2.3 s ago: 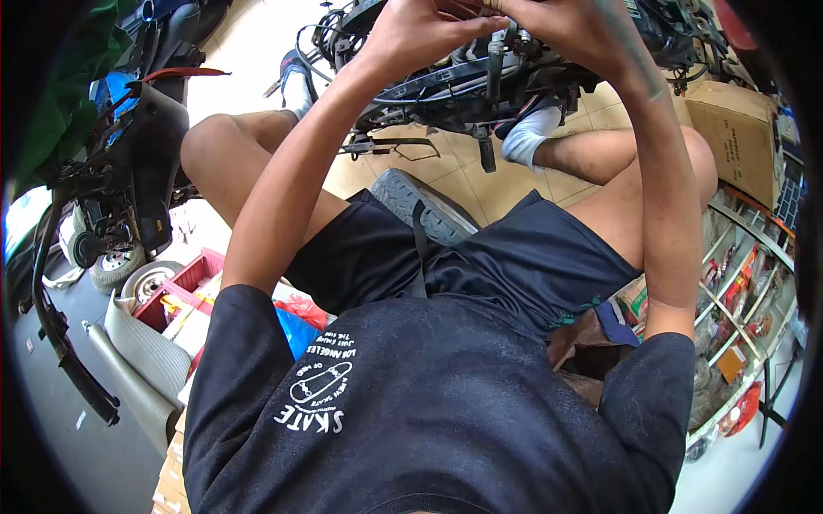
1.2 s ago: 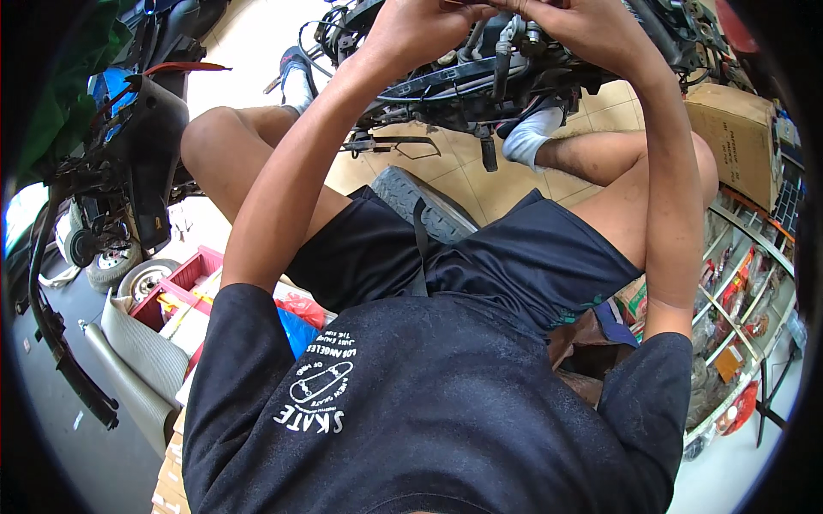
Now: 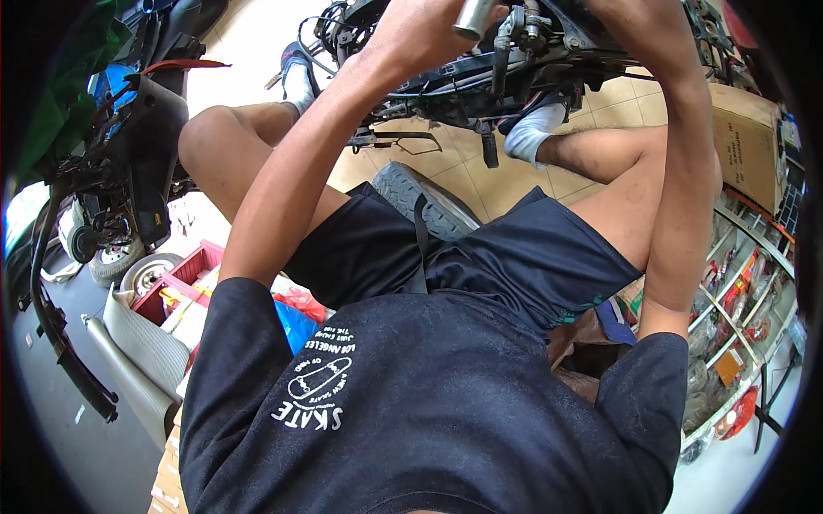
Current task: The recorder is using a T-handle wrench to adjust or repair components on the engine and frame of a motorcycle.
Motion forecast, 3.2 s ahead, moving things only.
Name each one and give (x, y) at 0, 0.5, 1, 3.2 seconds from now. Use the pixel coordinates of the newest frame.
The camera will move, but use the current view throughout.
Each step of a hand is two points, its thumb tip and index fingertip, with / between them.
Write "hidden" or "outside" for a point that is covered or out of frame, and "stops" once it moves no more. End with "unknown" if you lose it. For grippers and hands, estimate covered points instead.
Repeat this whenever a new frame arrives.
left hand: (496, 10)/(471, 10) (493, 9)/(471, 13) (494, 11)/(473, 6) outside

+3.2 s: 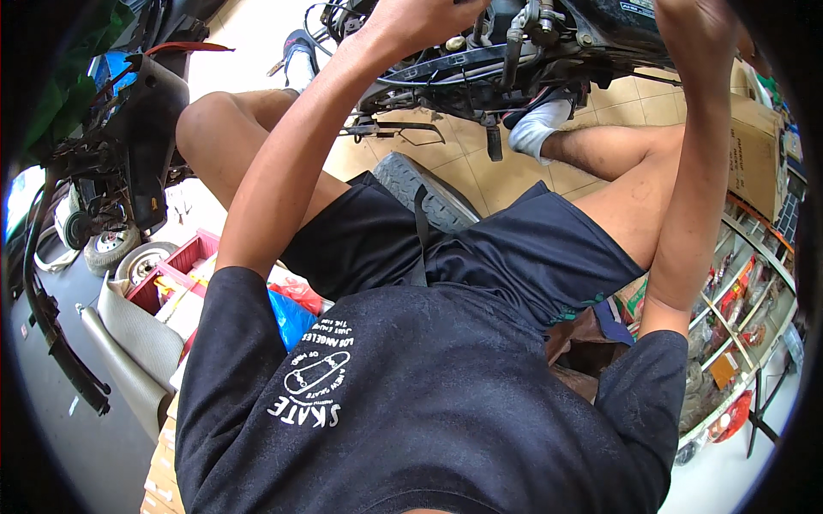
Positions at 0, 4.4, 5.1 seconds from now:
left hand: outside (488, 16)/(491, 3) outside

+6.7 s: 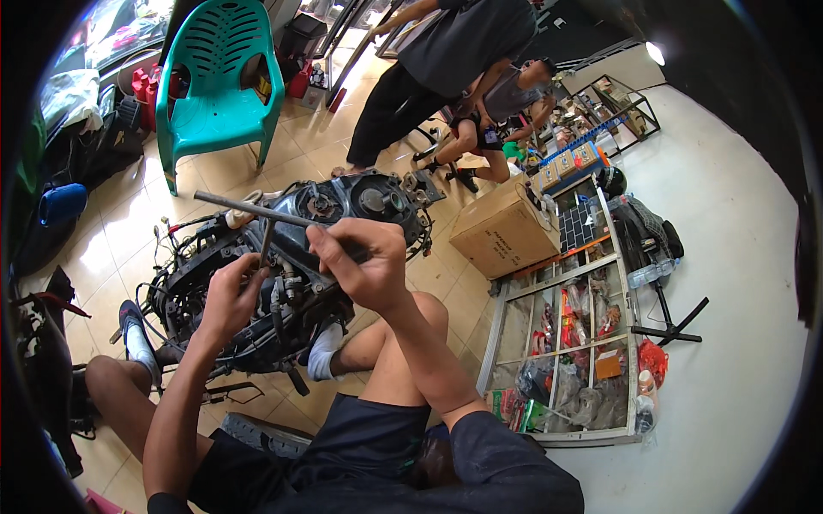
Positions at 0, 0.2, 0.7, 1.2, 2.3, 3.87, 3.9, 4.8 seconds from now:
metal T-handle wrench: (270, 221) (268, 226) (258, 215) (262, 265) (235, 279) (219, 272) (219, 273) (208, 262)
left hand: (264, 272)/(264, 265) (267, 275)/(261, 271) (261, 268)/(255, 263) (271, 290)/(267, 286) (261, 282)/(262, 271) (259, 276)/(256, 273) (258, 277)/(256, 273) (254, 271)/(246, 269)
right hand: (310, 232)/(322, 250) (327, 215)/(328, 231) (280, 275)/(294, 210) (338, 293)/(358, 308) (263, 283)/(243, 256) (278, 290)/(256, 246) (276, 293)/(253, 246) (284, 270)/(295, 271)

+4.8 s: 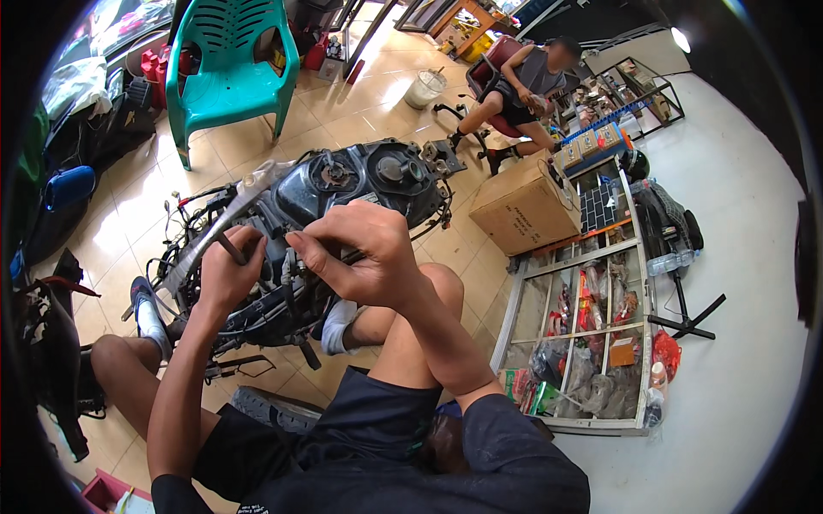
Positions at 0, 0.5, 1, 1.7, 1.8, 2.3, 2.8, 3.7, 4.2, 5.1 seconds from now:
metal T-handle wrench: (219, 234) (240, 241) (296, 246) (298, 162) (298, 164) (310, 173) (311, 182) (312, 225) (341, 196) (303, 177)
left hand: (266, 242)/(258, 241) (274, 250)/(270, 246) (289, 253)/(277, 257) (296, 222)/(277, 238) (298, 222)/(278, 239) (301, 228)/(285, 235) (305, 236)/(295, 236) (311, 250)/(304, 248) (303, 251)/(297, 249) (296, 229)/(288, 235)
right hand: (294, 240)/(306, 241) (290, 236)/(278, 205) (285, 338)/(286, 335) (348, 212)/(346, 217) (355, 207)/(351, 211) (306, 220)/(303, 193) (329, 217)/(324, 165) (318, 182)/(310, 166) (414, 200)/(399, 189) (341, 183)/(326, 158)

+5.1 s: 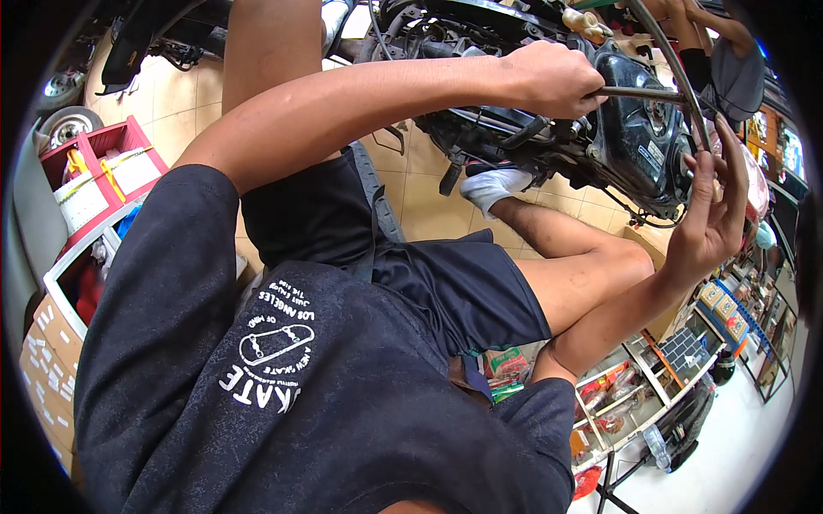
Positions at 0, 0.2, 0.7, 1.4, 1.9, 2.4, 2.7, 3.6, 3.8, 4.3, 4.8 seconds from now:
metal T-handle wrench: (671, 96) (669, 81) (672, 136) (651, 85) (648, 108) (653, 131) (631, 41) (630, 107) (665, 126) (657, 63) (671, 124)
left hand: (599, 102)/(578, 94) (598, 93)/(577, 85) (594, 123)/(576, 107) (586, 100)/(571, 92) (579, 110)/(571, 97) (572, 117)/(567, 106) (577, 72)/(570, 64) (574, 113)/(570, 99) (594, 127)/(578, 108) (603, 94)/(580, 82) (598, 125)/(580, 109)
right hand: (714, 158)/(724, 133) (685, 141)/(697, 112) (683, 137)/(702, 98) (710, 167)/(711, 147) (686, 133)/(712, 107) (674, 128)/(709, 95) (759, 219)/(751, 205) (688, 133)/(708, 96) (689, 137)/(710, 103) (742, 190)/(732, 176) (693, 142)/(717, 117)

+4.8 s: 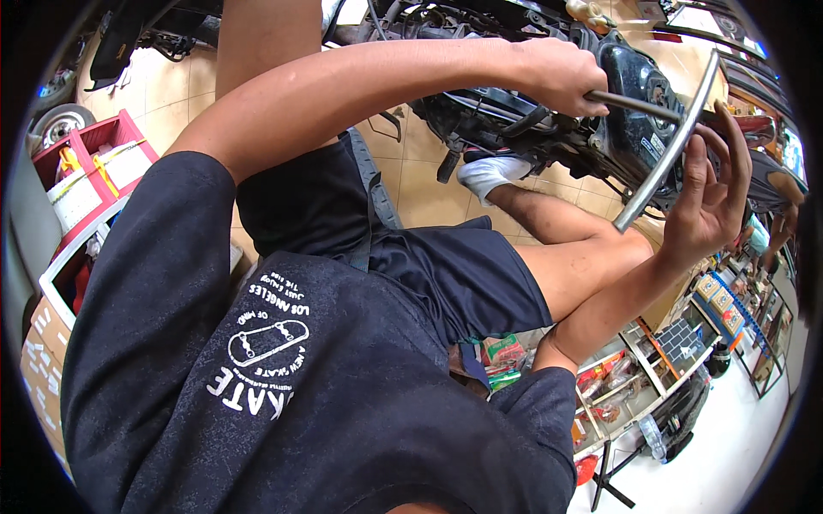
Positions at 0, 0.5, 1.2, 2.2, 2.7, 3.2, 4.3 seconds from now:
metal T-handle wrench: (676, 118) (675, 144) (671, 75) (679, 70) (669, 65) (646, 55) (674, 128)
left hand: (602, 115)/(583, 98) (589, 120)/(579, 105) (594, 91)/(585, 82) (591, 77)/(586, 71) (588, 81)/(576, 72) (589, 72)/(579, 66) (625, 132)/(588, 118)
right hand: (699, 138)/(724, 115) (693, 138)/(716, 103) (714, 166)/(709, 154) (752, 202)/(736, 185) (721, 185)/(706, 182) (622, 408)/(629, 373) (692, 154)/(723, 122)

